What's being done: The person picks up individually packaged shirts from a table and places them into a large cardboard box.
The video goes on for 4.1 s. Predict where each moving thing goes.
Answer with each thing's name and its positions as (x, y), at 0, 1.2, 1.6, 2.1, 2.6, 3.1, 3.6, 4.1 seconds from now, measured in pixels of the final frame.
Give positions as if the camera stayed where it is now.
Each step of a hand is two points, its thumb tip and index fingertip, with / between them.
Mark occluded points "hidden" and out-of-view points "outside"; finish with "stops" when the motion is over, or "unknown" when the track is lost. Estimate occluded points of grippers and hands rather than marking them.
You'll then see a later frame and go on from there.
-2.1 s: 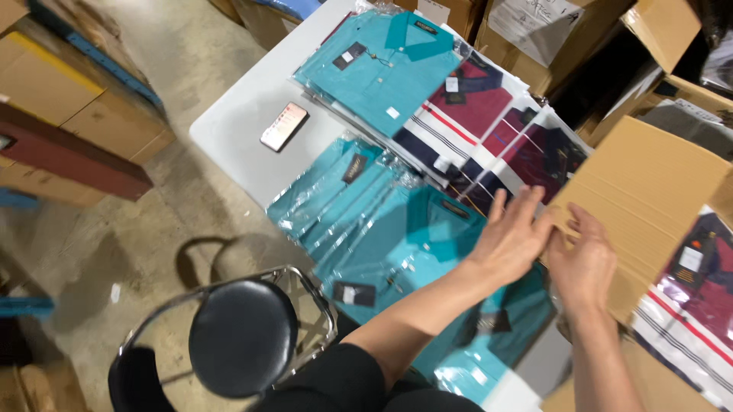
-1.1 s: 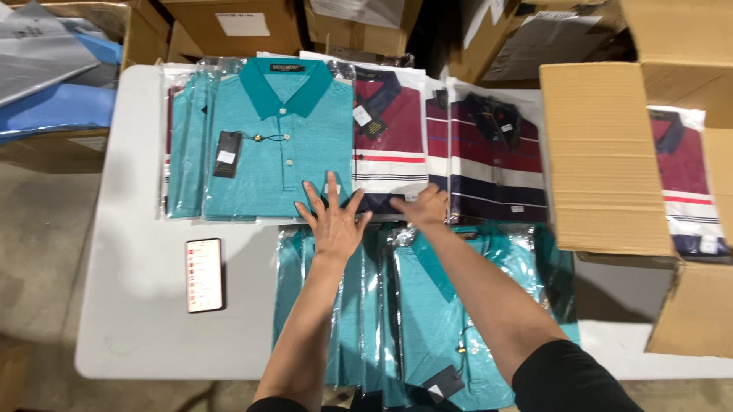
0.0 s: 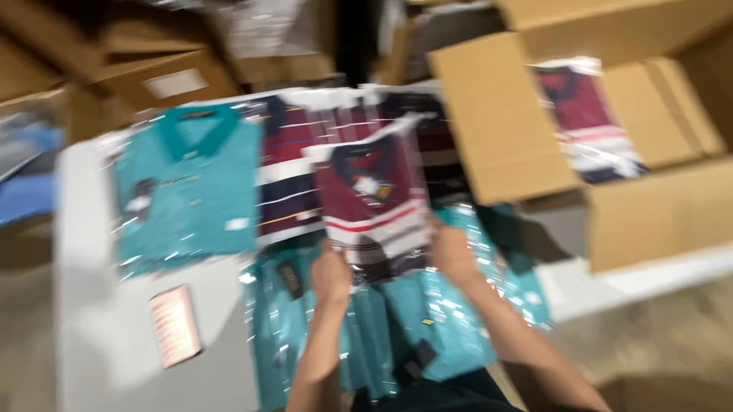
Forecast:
bagged maroon polo with white and red band: (372, 206) (611, 110) (572, 117) (578, 113) (574, 111) (570, 124) stops
bagged maroon, white and navy striped polo: (429, 137) (429, 137) (429, 137) (429, 137) (429, 137) (429, 137) (429, 137) (410, 142)
left hand: (346, 250)/(340, 256) (595, 142)/(583, 113) (560, 174)/(543, 138) (571, 168)/(571, 147) (566, 167)/(546, 156) (550, 209)/(548, 199) (423, 244)/(400, 212) (410, 200)/(384, 183)
right hand: (436, 239)/(436, 231) (673, 123)/(666, 109) (619, 143)/(614, 127) (588, 179)/(571, 146) (582, 196)/(554, 156) (585, 158)/(578, 151) (424, 230)/(425, 203) (445, 187)/(454, 163)

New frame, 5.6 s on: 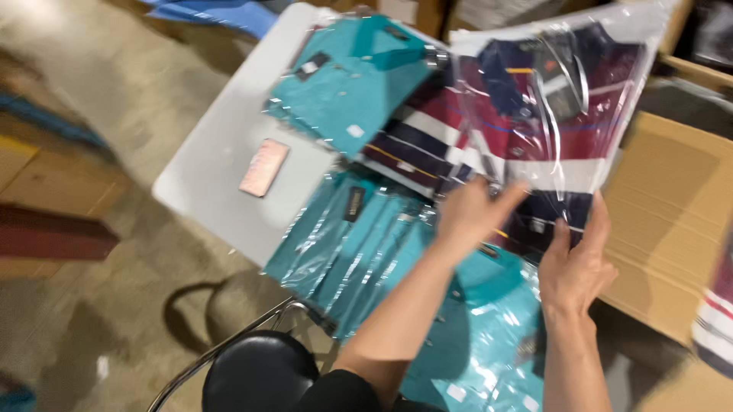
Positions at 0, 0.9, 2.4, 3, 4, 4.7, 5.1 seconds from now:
bagged maroon, white and navy striped polo: (550, 126) outside outside stops
bagged maroon, white and navy striped polo: hidden (529, 173) (529, 173) (524, 171) (490, 134) outside outside
left hand: (525, 189)/(495, 198) outside (534, 249)/(535, 233) (460, 189)/(447, 181) (445, 159)/(431, 144) (636, 247)/(650, 212) outside
right hand: (564, 228)/(597, 204) outside (564, 240)/(561, 224) (503, 210)/(541, 241) (508, 168)/(522, 170) (708, 266)/outside outside

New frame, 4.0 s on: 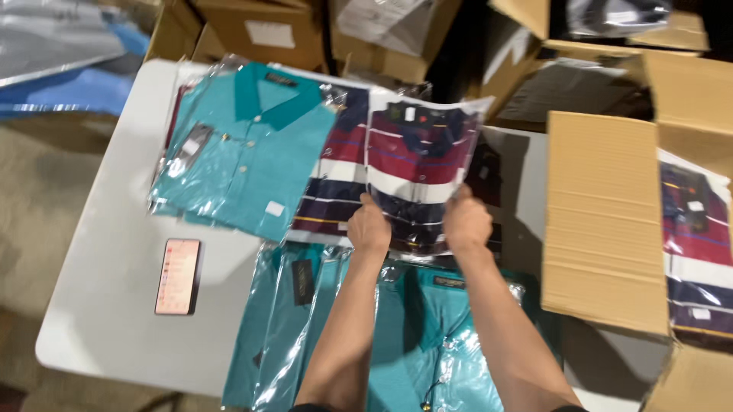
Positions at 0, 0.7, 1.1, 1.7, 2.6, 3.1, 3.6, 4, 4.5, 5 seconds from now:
bagged maroon, white and navy striped polo: (420, 172) (687, 194) outside (701, 247) (695, 252) stops
bagged maroon, white and navy striped polo: (483, 189) (483, 189) (483, 189) (483, 189) (483, 189) (483, 189) (446, 181) (452, 182) (435, 189) (721, 245)
left hand: (386, 216)/(365, 201) (633, 322)/(645, 298) outside (713, 310)/(684, 272) (666, 331)/(681, 306) (434, 264)/(431, 260) (417, 243)/(391, 219) (411, 217)/(404, 209) (421, 263)/(408, 236) (702, 353)/(704, 296)
right hand: (450, 203)/(463, 199) (699, 317)/outside outside (709, 297)/outside (677, 306)/(673, 284) (455, 261)/(455, 248) (454, 235)/(476, 245) (473, 231)/(498, 231) (487, 239)/(491, 229) outside

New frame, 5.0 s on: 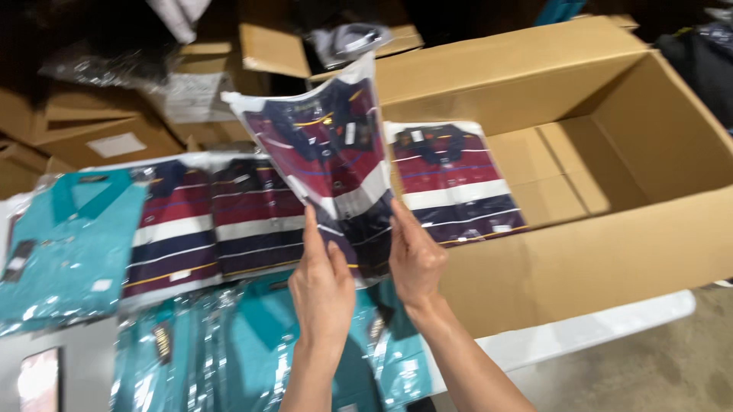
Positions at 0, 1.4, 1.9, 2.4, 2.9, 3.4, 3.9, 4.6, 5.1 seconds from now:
bagged maroon, white and navy striped polo: (326, 172) (453, 180) (426, 174) (426, 174) (426, 174) (426, 174) (426, 174) (426, 174) hidden
bagged maroon, white and navy striped polo: (258, 215) (258, 215) (258, 215) (258, 215) (252, 203) (257, 201) (221, 170) (472, 164) (457, 168)
left hand: (332, 247)/(303, 208) (446, 233)/(441, 226) (387, 235)/(386, 225) (243, 260)/(229, 249) (256, 261)/(212, 250) (248, 255)/(234, 241) (240, 259)/(220, 238) (455, 201)/(450, 199) (440, 207)/(433, 186)
right hand: (397, 222)/(395, 205) (469, 231)/(441, 220) (394, 215)/(387, 202) (291, 243)/(310, 227) (274, 238)/(324, 232) (294, 229)/(301, 218) (275, 232)/(275, 203) (521, 184)/(520, 164) (485, 210)/(485, 185)

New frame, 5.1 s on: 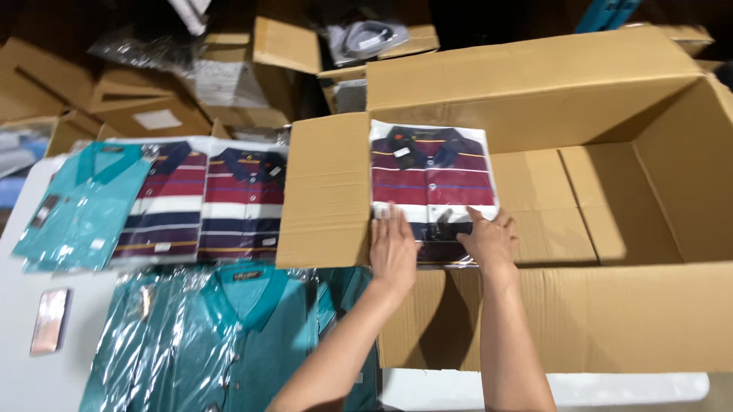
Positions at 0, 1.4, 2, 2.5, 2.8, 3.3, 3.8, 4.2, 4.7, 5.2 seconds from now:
bagged maroon, white and navy striped polo: (433, 189) hidden hidden hidden hidden hidden hidden (501, 198) stops
bagged maroon, white and navy striped polos: (166, 200) (166, 200) (163, 200) (221, 199) (238, 198) (235, 192) (204, 194) (157, 210) (374, 187) (431, 185)
left hand: (398, 229)/(394, 206) (124, 239)/(124, 229) (95, 259)/(90, 222) (192, 243)/(165, 228) (220, 244)/(195, 226) (212, 222)/(190, 213) (178, 236)/(174, 219) (148, 270)/(148, 244) (334, 241)/(324, 221) (393, 219)/(384, 205)
right hand: (462, 237)/(469, 210) (184, 256)/(203, 242) (207, 233)/(227, 228) (296, 241)/(304, 235) (302, 245)/(319, 237) (282, 236)/(305, 240) (271, 231)/(276, 218) (259, 248)/(265, 236) (443, 245)/(453, 223) (495, 212)/(501, 200)

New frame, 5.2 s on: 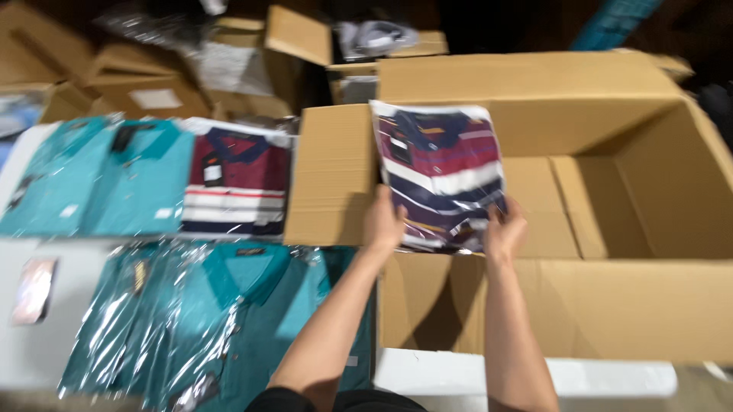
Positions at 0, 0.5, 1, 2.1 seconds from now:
bagged maroon, white and navy striped polos: (439, 175) (447, 182) (414, 188) (371, 245)
left hand: (399, 205)/(391, 192) (400, 230)/(404, 211) (414, 246)/(420, 242) (336, 280)/(332, 245)
right hand: (495, 207)/(502, 196) (512, 224)/(513, 214) (435, 232)/(432, 221) (332, 234)/(329, 226)

